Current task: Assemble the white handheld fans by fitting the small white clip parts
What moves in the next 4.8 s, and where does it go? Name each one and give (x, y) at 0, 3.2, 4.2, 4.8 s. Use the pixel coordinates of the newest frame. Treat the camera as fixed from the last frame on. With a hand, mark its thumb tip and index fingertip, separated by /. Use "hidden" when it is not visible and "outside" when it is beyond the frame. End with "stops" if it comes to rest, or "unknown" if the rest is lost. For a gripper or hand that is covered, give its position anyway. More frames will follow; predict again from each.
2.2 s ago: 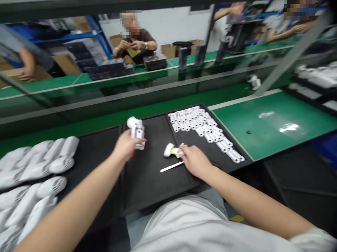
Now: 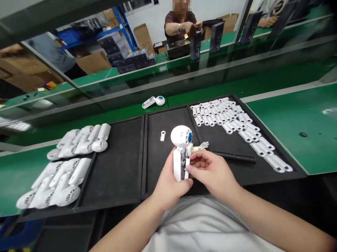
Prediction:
white handheld fan: (181, 153) (149, 111) stops
white handheld fan: (102, 138) (113, 148) (178, 148) (178, 149)
small white clip plate: hidden (224, 149) (182, 163) (181, 164)
left hand: (195, 179)/(180, 147) (124, 155)/(120, 148) (188, 173)/(175, 147) (186, 175)/(173, 148)
right hand: (186, 167)/(188, 160) (227, 152)/(226, 145) (179, 163)/(186, 155) (176, 162)/(182, 157)

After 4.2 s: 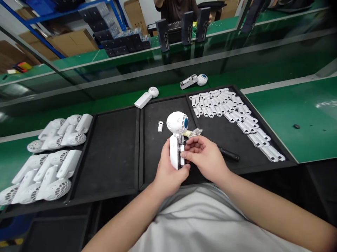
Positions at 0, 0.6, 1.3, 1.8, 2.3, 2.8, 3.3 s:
padded mallet with black handle: (199, 136) (199, 136) (195, 155) (214, 156) (237, 158) (191, 157) (194, 171)
white handheld fan: (177, 139) (177, 140) (161, 141) (162, 138) (159, 140) (164, 145) (160, 143)
small white clip plate: (182, 154) (181, 155) (163, 147) (164, 145) (161, 149) (165, 156) (160, 151)
left hand: (187, 164)/(174, 138) (185, 166)/(172, 139) (170, 157)/(165, 142) (172, 157)/(166, 139) (169, 161)/(164, 144) (172, 167)/(168, 149) (155, 159)/(163, 147)
right hand: (180, 155)/(186, 146) (176, 154)/(181, 148) (203, 163)/(200, 164) unknown

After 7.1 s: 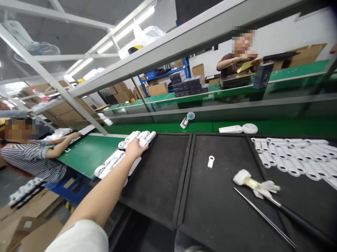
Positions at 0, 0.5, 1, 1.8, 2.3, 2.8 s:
padded mallet with black handle: (271, 197) (271, 197) (271, 197) (271, 197) outside hidden
white handheld fan: (145, 141) (167, 153) (218, 154) (270, 166) (232, 142) (247, 148)
small white clip plate: hidden hidden hidden (264, 183) (234, 150) (246, 162)
left hand: (148, 147)/(141, 141) (172, 152)/(164, 140) (222, 163)/(218, 152) (266, 196)/(264, 166) (240, 161)/(237, 146) (249, 178)/(248, 155)

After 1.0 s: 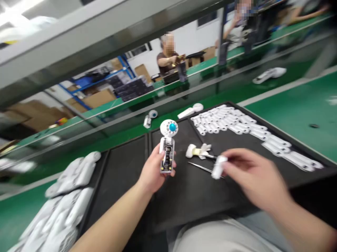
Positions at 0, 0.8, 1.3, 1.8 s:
padded mallet with black handle: (210, 154) (210, 154) (256, 137) hidden
white handheld fan: (168, 146) (198, 138) (171, 131) (178, 132)
small white clip plate: hidden (200, 151) (174, 137) (180, 143)
left hand: (166, 152)/(166, 143) (202, 161)/(197, 139) (179, 143)/(176, 132) (184, 155)/(181, 137)

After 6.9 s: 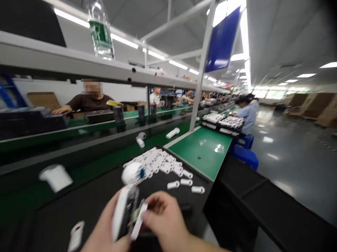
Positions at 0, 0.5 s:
white handheld fan: (128, 200) (142, 198)
left hand: (140, 228)/(131, 189) (143, 241)/(135, 193)

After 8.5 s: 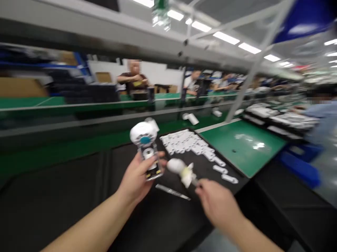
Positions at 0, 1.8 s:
white handheld fan: (148, 149) (125, 127)
right hand: (197, 189)/(199, 192) (224, 178)/(219, 169)

